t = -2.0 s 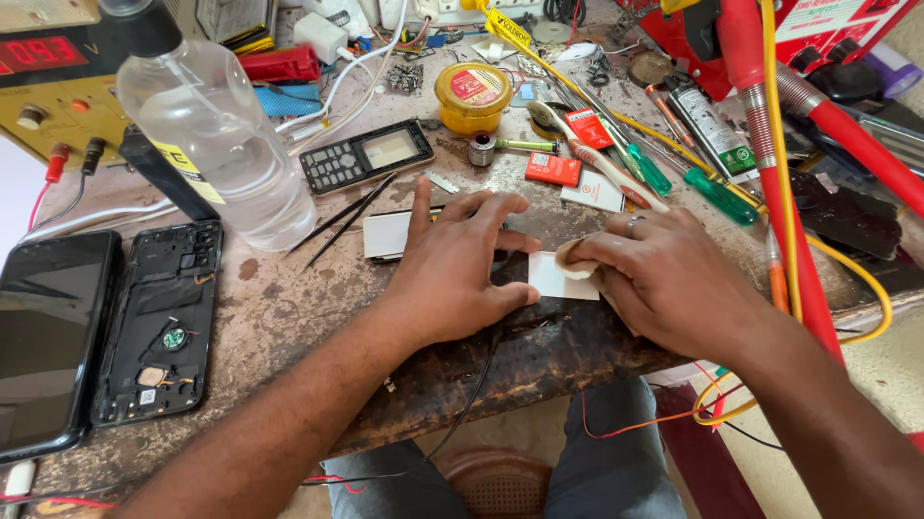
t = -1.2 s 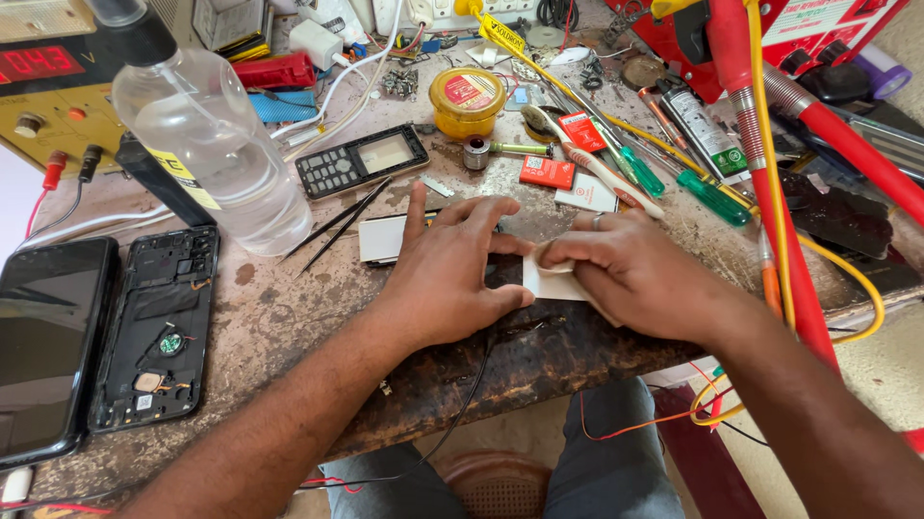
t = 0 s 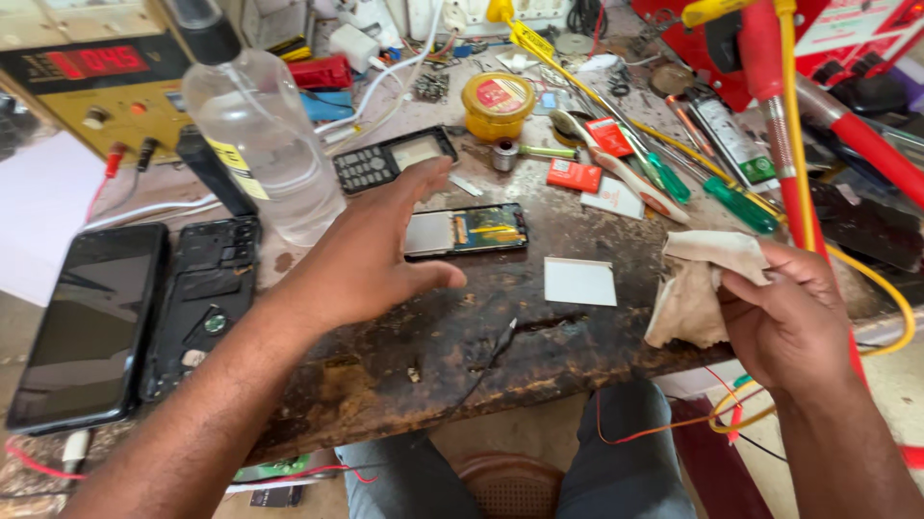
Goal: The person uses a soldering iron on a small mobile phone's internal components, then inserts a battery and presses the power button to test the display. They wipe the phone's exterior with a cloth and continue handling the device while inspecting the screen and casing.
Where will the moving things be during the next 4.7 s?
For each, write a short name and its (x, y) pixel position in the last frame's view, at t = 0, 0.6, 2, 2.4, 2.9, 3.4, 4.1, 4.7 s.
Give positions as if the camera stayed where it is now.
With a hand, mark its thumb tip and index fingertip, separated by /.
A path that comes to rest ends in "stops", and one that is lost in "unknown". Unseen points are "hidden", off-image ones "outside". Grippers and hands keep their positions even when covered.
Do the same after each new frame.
beige cleaning cloth: (700, 281) (530, 228) (571, 209) (520, 203) (491, 234) (522, 174) (491, 224) (526, 170)
opened keypad phone body with display: (462, 231) (436, 227) (461, 211) (454, 232) (444, 244) (450, 244) (458, 242) (468, 251)
left hand: (457, 282)/(438, 161) (419, 276)/(390, 171) (401, 113)/(473, 116) (439, 137)/(498, 159) (440, 142)/(507, 166) (447, 143)/(505, 184) (454, 145)/(516, 178) (467, 157)/(512, 196)
right hand: (733, 271)/(715, 251) (531, 246)/(532, 245) (584, 222)/(560, 209) (549, 228)/(525, 212) (523, 246)/(510, 235) (543, 216)/(510, 198) (538, 244)/(524, 239) (547, 217)/(533, 207)

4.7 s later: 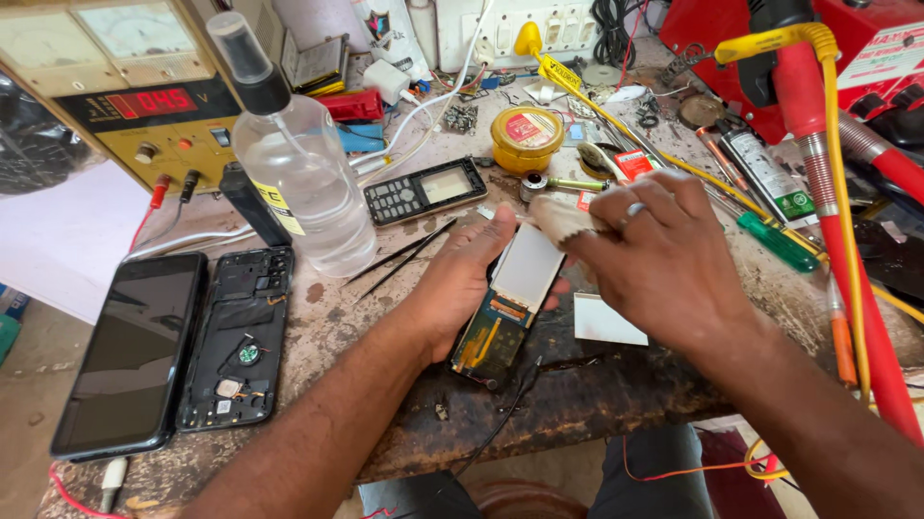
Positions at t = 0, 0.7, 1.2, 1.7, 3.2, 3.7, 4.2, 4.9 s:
beige cleaning cloth: (563, 218) (613, 197) stops
opened keypad phone body with display: (508, 306) (504, 306) (499, 311) (501, 310) (487, 338) (498, 336) (502, 329) (510, 305)
white rectangular backlight sheet: (608, 320) (608, 320) (595, 322) (596, 302) (493, 297) (498, 289) (502, 279) (507, 252)
left hand: (506, 206)/(548, 243) (503, 212)/(540, 234) (495, 208)/(543, 245) (506, 237)/(538, 225) (488, 211)/(549, 254) (528, 287)/(520, 228) (527, 297)/(513, 210) (530, 275)/(533, 255)
right hand: (584, 265)/(571, 255) (652, 251)/(673, 240) (585, 299)/(580, 283) (598, 267)/(594, 254) (551, 263)/(537, 245) (541, 257)/(531, 224) (550, 253)/(540, 214) (565, 240)/(557, 198)

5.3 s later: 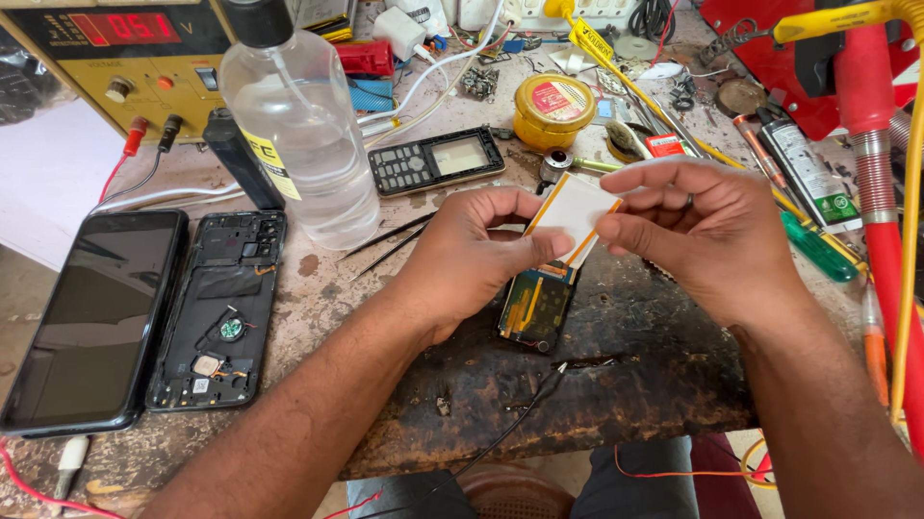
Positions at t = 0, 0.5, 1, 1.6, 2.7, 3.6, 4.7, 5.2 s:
opened keypad phone body with display: (546, 277) (558, 274) (547, 278) (546, 280) (545, 276) (563, 252) (555, 224) (540, 190)
white rectangular backlight sheet: (572, 219) (576, 218) (567, 226) (569, 227) (563, 223) (594, 219) (578, 218) hidden
left hand: (564, 243)/(563, 224) (547, 207)/(573, 221) (549, 214)/(543, 226) (552, 224)/(538, 230) (553, 233)/(563, 223) (574, 243)/(586, 218) (537, 194)/(547, 171) (525, 200)/(521, 135)
right hand: (611, 226)/(611, 188) (621, 212)/(610, 177) (609, 226)/(597, 190) (608, 232)/(593, 188) (587, 277)/(583, 173) (634, 221)/(633, 201) (618, 234)/(608, 209) (595, 240)/(587, 217)

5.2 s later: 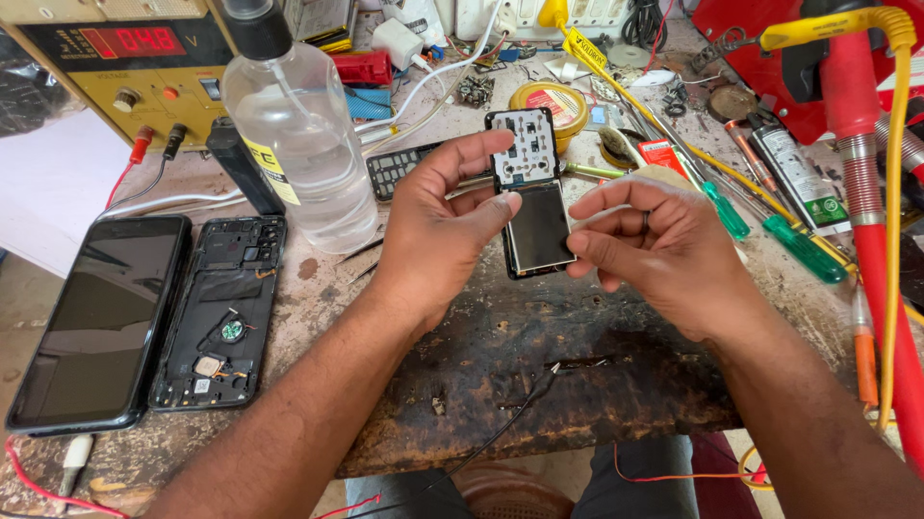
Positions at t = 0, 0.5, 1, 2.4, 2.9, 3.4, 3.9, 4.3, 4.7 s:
opened keypad phone body with display: (528, 193) (533, 178) (520, 163) (529, 209) (529, 181) (541, 177) (554, 168) stops
left hand: (513, 203)/(509, 141) (518, 196)/(511, 129) (507, 187)/(465, 123) (529, 221)/(530, 171) (530, 194)/(520, 145) (536, 199)/(529, 146) (551, 201)/(546, 156) (547, 202)/(542, 152) (544, 199)/(536, 151)
right hand: (582, 242)/(574, 219) (585, 232)/(582, 208) (535, 280)/(569, 167) (594, 234)/(605, 158) (616, 211)/(630, 166) (634, 209)/(641, 167) (645, 196)/(657, 159) (651, 199)/(674, 142) (642, 205)/(660, 161)

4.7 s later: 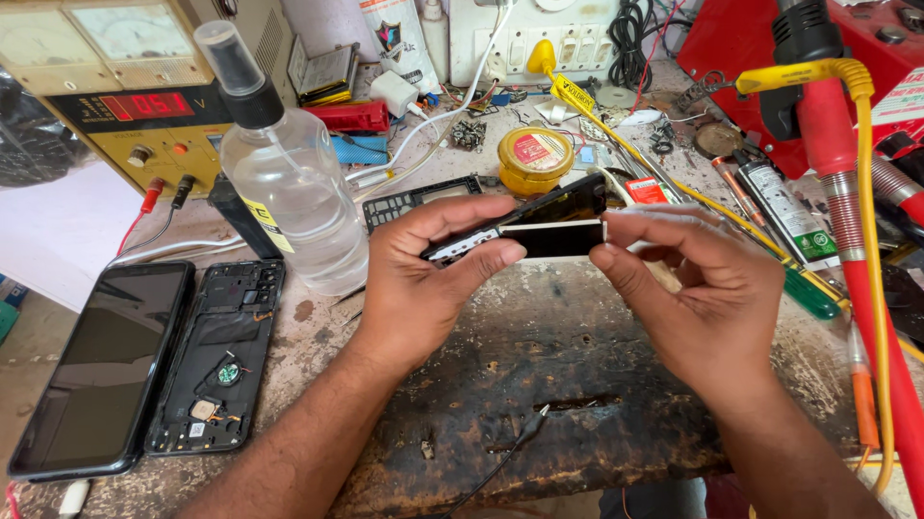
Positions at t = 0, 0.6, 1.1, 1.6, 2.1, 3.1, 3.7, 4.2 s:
opened keypad phone body with display: (515, 228) (518, 235) (519, 243) (520, 252) (519, 254) (523, 251) (525, 257) (515, 261)
left hand: (513, 254)/(505, 209) (518, 258)/(513, 215) (520, 265)/(516, 221) (523, 273)/(522, 227) (526, 272)/(521, 226) (527, 276)/(522, 228) (531, 276)/(526, 230) (512, 247)/(514, 231)
right hand: (605, 258)/(619, 218) (605, 259)/(615, 214) (606, 261)/(612, 216) (604, 255)/(605, 211) (601, 258)/(599, 212) (601, 251)/(608, 226) (597, 252)/(602, 225) (590, 258)/(592, 230)

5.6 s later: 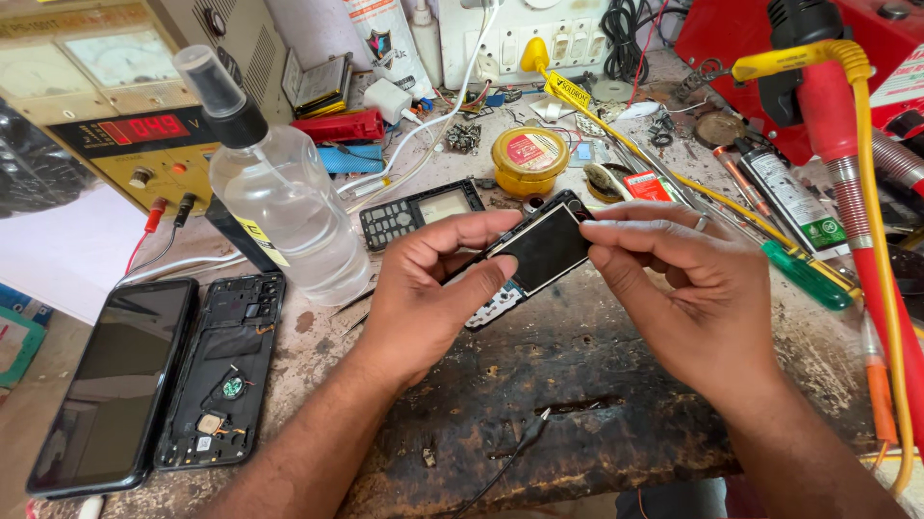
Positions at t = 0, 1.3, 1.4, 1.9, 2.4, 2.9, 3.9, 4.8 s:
opened keypad phone body with display: (523, 261) (506, 251) (508, 253) (517, 248) (526, 256) (532, 278) (542, 305) (535, 294)
left hand: (512, 271)/(516, 223) (514, 264)/(508, 229) (515, 267)/(511, 229) (516, 272)/(509, 231) (513, 254)/(509, 218) (532, 277)/(538, 257) (532, 289)/(557, 277) (510, 262)/(539, 248)
right hand: (600, 256)/(593, 228) (585, 260)/(585, 227) (588, 260)/(590, 229) (591, 258)/(591, 232) (600, 247)/(588, 203) (596, 244)/(582, 212) (572, 268)/(567, 223) (584, 256)/(577, 229)

